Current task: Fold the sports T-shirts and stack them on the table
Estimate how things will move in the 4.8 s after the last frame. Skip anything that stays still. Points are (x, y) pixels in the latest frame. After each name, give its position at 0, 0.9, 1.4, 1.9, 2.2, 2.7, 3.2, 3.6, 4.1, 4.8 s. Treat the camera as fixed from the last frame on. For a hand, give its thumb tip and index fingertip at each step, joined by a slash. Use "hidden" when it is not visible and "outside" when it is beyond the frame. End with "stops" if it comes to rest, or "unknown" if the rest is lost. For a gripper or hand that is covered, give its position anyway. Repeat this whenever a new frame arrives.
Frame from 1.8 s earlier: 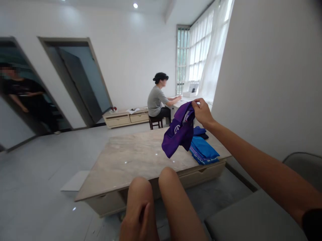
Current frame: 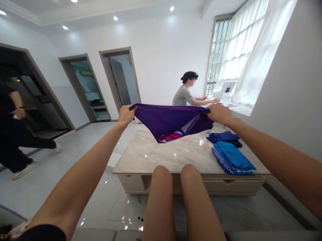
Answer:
purple sports T-shirt: (170, 121) (186, 149) (164, 132) (169, 157) (168, 162) (169, 163) (173, 146) (172, 148) (172, 152) (174, 172)
left hand: (138, 105)/(137, 109) (154, 135)/(153, 140) (173, 152)/(174, 158) (160, 153)/(161, 154) (156, 148)/(156, 146) (156, 145)/(155, 146) (152, 138)/(149, 134) (134, 125)/(136, 128) (136, 138)/(136, 142) (158, 167)/(157, 161)

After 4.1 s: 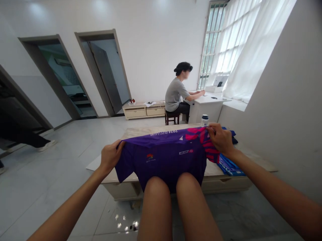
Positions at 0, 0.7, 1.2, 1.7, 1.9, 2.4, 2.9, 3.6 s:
purple sports T-shirt: (169, 159) (169, 176) (169, 168) (167, 162) (166, 158) (164, 157) (164, 159) (165, 164)
left hand: (123, 143)/(123, 147) (152, 172)/(151, 165) (151, 151)/(149, 147) (148, 134)/(147, 133) (149, 132)/(146, 131) (150, 160)/(149, 154) (151, 154)/(149, 153) (151, 168)/(149, 161)
right hand: (206, 128)/(207, 127) (185, 166)/(184, 160) (178, 147)/(180, 143) (174, 130)/(177, 130) (173, 129)/(177, 129) (178, 158)/(178, 152) (177, 153)/(178, 149) (181, 166)/(182, 158)

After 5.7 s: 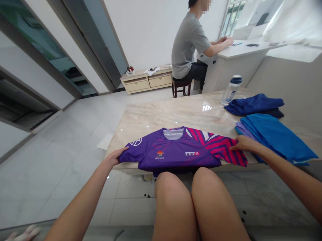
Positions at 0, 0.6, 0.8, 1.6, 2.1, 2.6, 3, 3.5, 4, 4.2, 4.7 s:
purple sports T-shirt: (176, 153) (178, 153) (178, 153) (175, 155) (173, 150) (175, 149) (172, 147) (167, 127) (168, 136) stops
left hand: (132, 149)/(131, 150) (148, 139)/(146, 134) (155, 151)/(156, 144) (159, 151)/(160, 143) (155, 134)/(156, 131) (156, 138)/(152, 135) (148, 132)/(146, 132) (142, 106)/(140, 105) (140, 140)/(144, 137) (142, 141)/(145, 141) (146, 149)/(143, 144)
right hand: (226, 148)/(233, 147) (221, 147)/(226, 145) (221, 145)/(228, 147) (194, 146)/(192, 138) (190, 126)/(190, 123) (192, 132)/(193, 127) (195, 122)/(196, 120) (189, 97)/(187, 95) (192, 136)/(188, 133) (189, 136)/(188, 135) (186, 147)/(186, 146)

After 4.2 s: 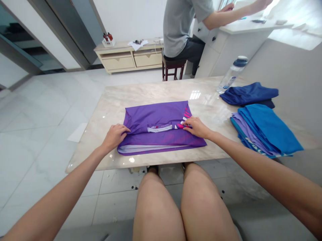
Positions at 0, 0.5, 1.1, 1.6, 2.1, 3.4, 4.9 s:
purple sports T-shirt: (160, 127) (159, 128) (157, 132) (158, 131) (157, 133) (162, 137) (166, 138)
left hand: (126, 134)/(130, 133) (132, 144)/(127, 138) (125, 153)/(125, 151) (135, 144)/(138, 144) (130, 155)/(131, 157) (206, 150)/(196, 147) (133, 118)/(133, 118)
right hand: (183, 128)/(181, 127) (180, 142)/(180, 139) (189, 141)/(187, 139) (182, 141)/(180, 144) (190, 145)/(187, 148) (209, 126)/(206, 125) (194, 118)/(195, 118)

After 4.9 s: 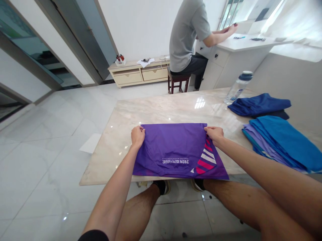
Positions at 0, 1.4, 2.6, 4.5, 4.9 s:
purple sports T-shirt: (176, 150) (177, 150) (171, 152) (178, 159) (174, 158)
left hand: (144, 130)/(144, 129) (151, 132)/(146, 125) (224, 164)/(212, 154) (184, 170)/(182, 169) (170, 174)/(167, 174)
right hand: (204, 129)/(205, 129) (193, 133)/(197, 125) (235, 131)/(228, 130) (189, 119)/(188, 125) (170, 125)/(169, 130)

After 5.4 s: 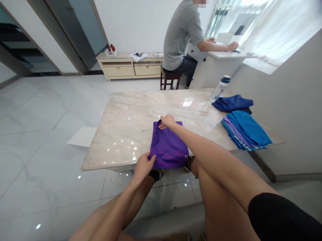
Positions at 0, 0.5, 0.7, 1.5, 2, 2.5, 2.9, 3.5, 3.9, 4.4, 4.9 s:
purple sports T-shirt: (168, 145) (167, 144) (167, 144) (180, 140) (180, 120) (177, 120) (183, 121) (179, 145) (173, 140) stops
left hand: (155, 155)/(156, 158) (146, 145)/(146, 146) (151, 138)/(150, 137) (169, 128)/(162, 131) (163, 108)/(156, 113) (160, 118)/(152, 120) (159, 108)/(149, 114) (159, 131)/(152, 135) (152, 131)/(150, 127) (155, 140)/(153, 133) (162, 136)/(158, 137)
right hand: (161, 118)/(159, 122) (184, 128)/(184, 128) (185, 134)/(186, 134) (190, 124)/(193, 127) (203, 104)/(201, 109) (197, 108)/(198, 113) (211, 100)/(209, 106) (191, 121)/(195, 124) (186, 121)/(183, 120) (182, 138)/(183, 130) (191, 122)/(189, 120)

